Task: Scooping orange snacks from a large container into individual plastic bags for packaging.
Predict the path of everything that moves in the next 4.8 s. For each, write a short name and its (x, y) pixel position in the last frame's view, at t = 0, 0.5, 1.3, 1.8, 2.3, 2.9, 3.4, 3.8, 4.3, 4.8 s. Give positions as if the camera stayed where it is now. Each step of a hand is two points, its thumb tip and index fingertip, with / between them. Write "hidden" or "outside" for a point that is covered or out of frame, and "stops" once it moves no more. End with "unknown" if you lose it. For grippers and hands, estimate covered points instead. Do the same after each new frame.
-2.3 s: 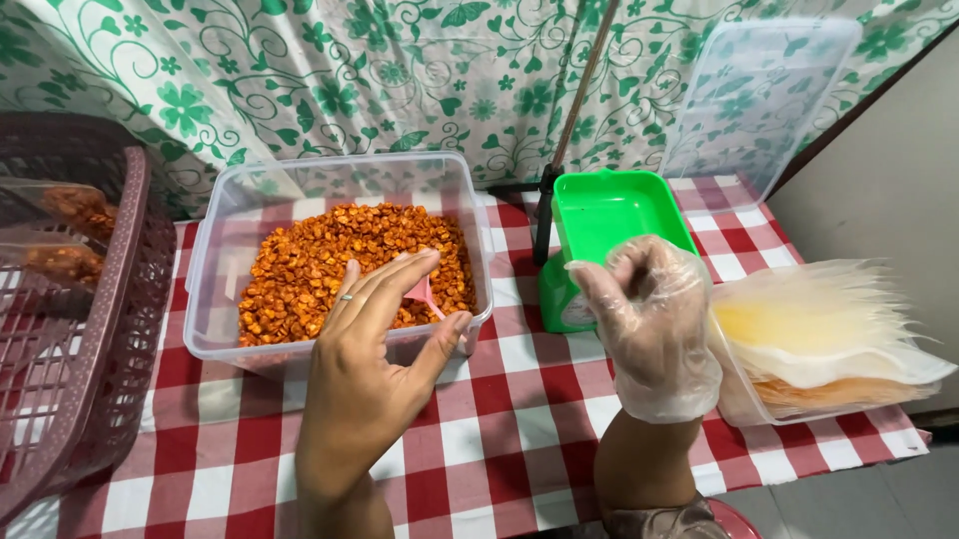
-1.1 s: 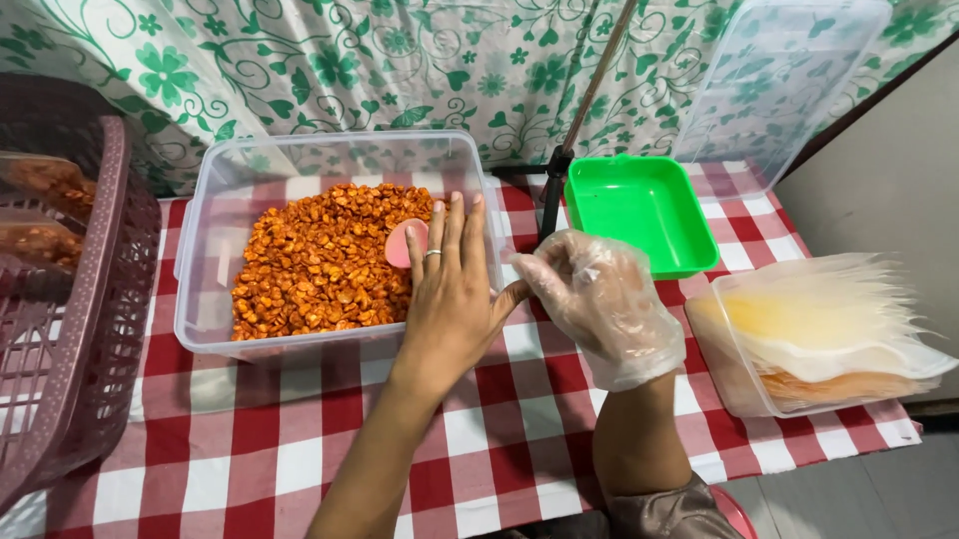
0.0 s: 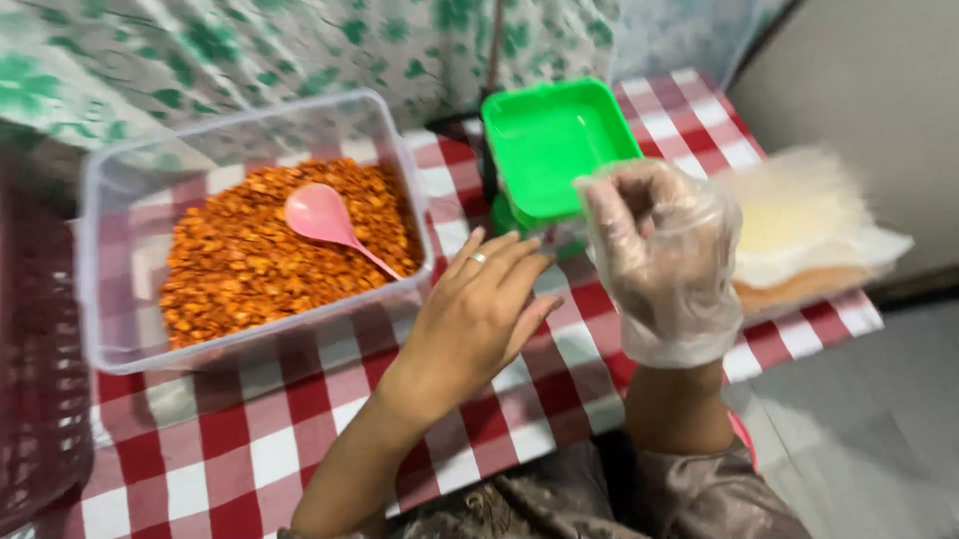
clear plastic bag: hidden hidden hidden hidden hidden (477, 264) (141, 302) (116, 264) (129, 321) (96, 330)
left hand: (557, 304)/(552, 259) (749, 306)/(753, 295) (743, 238)/(740, 252) (755, 288)/(748, 285) (801, 296)/(778, 294) (410, 282)/(425, 275) (107, 344)/outside outside (204, 388)/outside (275, 332)/(149, 267)
right hand: (587, 183)/(592, 193) (881, 234)/(869, 235) (916, 279)/(914, 269) (881, 273)/(872, 263) (880, 266)/(874, 261) (554, 233)/(566, 217) (276, 231)/(271, 241) (239, 239)/(250, 217) (224, 291)/(232, 247) (216, 329)/(212, 319)

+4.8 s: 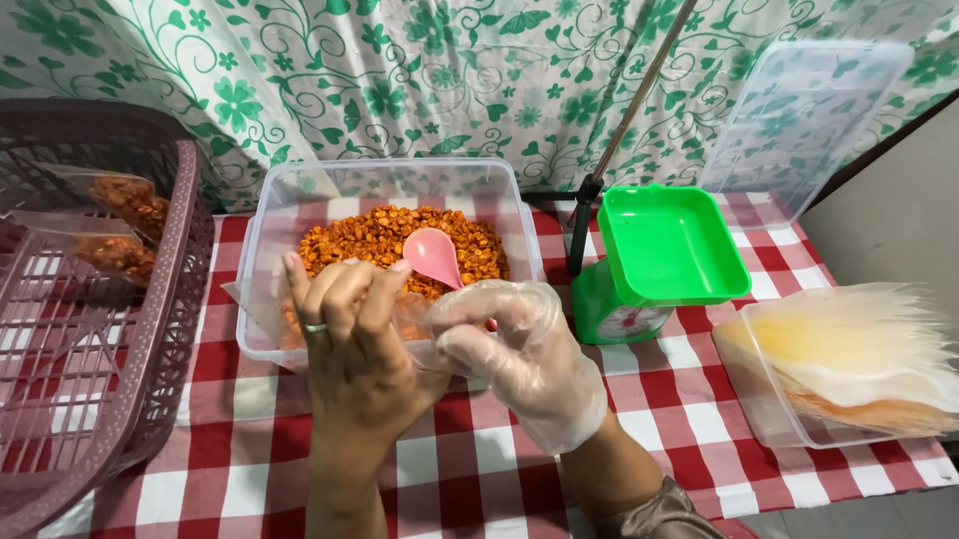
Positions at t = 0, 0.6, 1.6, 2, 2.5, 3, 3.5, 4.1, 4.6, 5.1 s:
clear plastic bag: (352, 314) (324, 310) (377, 288) (410, 246) (403, 243) (402, 252) (413, 269) (419, 275) (412, 238) (384, 218)
left hand: (478, 349)/(396, 273) (417, 295)/(428, 252) (491, 279)/(497, 252) (373, 272)/(299, 216) (337, 249)/(299, 230) (340, 246)/(330, 256) (332, 267)/(329, 269) (331, 279)/(333, 278) (438, 280)/(485, 237) (439, 264)/(427, 219)
right hand: (446, 335)/(435, 326) (428, 312)/(437, 310) (450, 304)/(439, 302) (456, 292)/(454, 256) (451, 297)/(449, 260) (449, 294)/(455, 247) (449, 307)/(444, 262) (458, 311)/(456, 258) (447, 278)/(448, 229) (420, 290)/(426, 244)

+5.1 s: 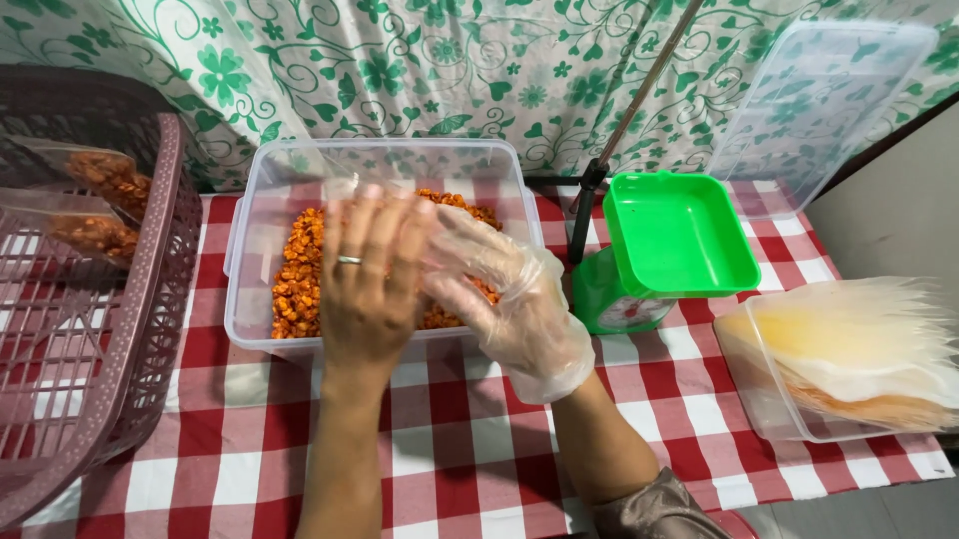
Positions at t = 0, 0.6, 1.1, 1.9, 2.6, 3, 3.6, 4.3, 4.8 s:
pink plastic scoop: (431, 244) (431, 244) (431, 244) (415, 245) (412, 205) (419, 212) (424, 264) (434, 270) (417, 283)
clear plastic bag: (382, 202) (356, 224) (355, 221) (334, 226) stops
left hand: (440, 252)/(428, 204) (402, 233)/(322, 180) (402, 243)/(318, 179) (395, 258)/(298, 192) stops
right hand: (420, 281)/(427, 231) (407, 283)/(429, 253) (415, 289)/(455, 303) (454, 254)/(475, 249) (460, 201)/(473, 216) (462, 216)/(471, 218) (478, 267)/(486, 254) (493, 265)/(503, 268) (485, 278)/(486, 279)

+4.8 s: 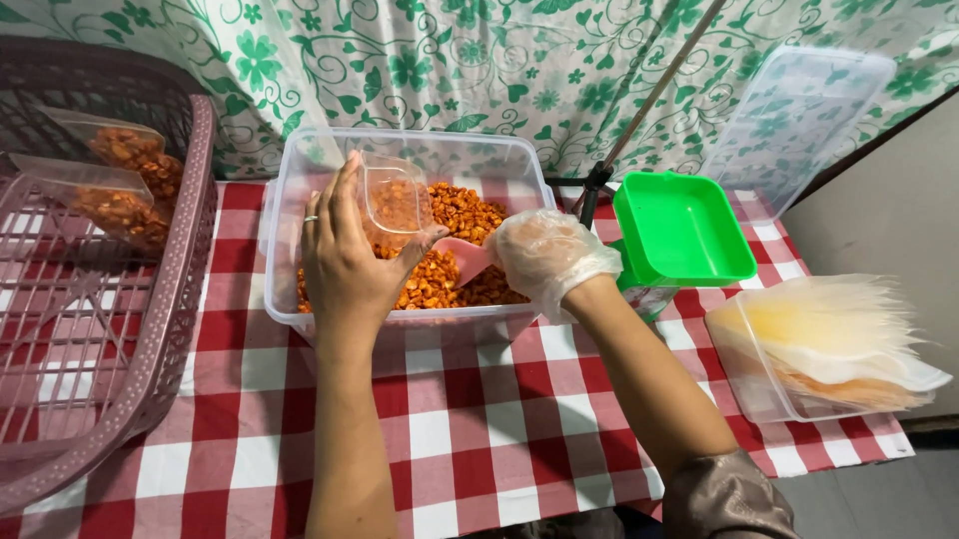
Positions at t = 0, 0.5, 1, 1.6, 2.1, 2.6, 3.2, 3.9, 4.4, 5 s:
pink plastic scoop: (470, 258) (472, 254) (468, 229) (467, 232) (506, 182) (475, 165) (477, 184) (485, 227) (481, 236) (480, 238)
left hand: (448, 235)/(358, 168) (447, 235)/(360, 169) (449, 234)/(360, 166) (443, 242)/(353, 160) (449, 236)/(368, 158) (450, 237)/(368, 162) (441, 220)/(351, 158) (454, 221)/(375, 157) stops
right hand: (511, 265)/(511, 266) (492, 252)/(489, 241) (466, 198)/(484, 220) (477, 190)/(478, 240) (549, 143)/(529, 181) (513, 131)/(504, 156) (497, 165)/(489, 177) (491, 213)/(496, 232) (494, 208)/(502, 230) (497, 202)/(503, 228)

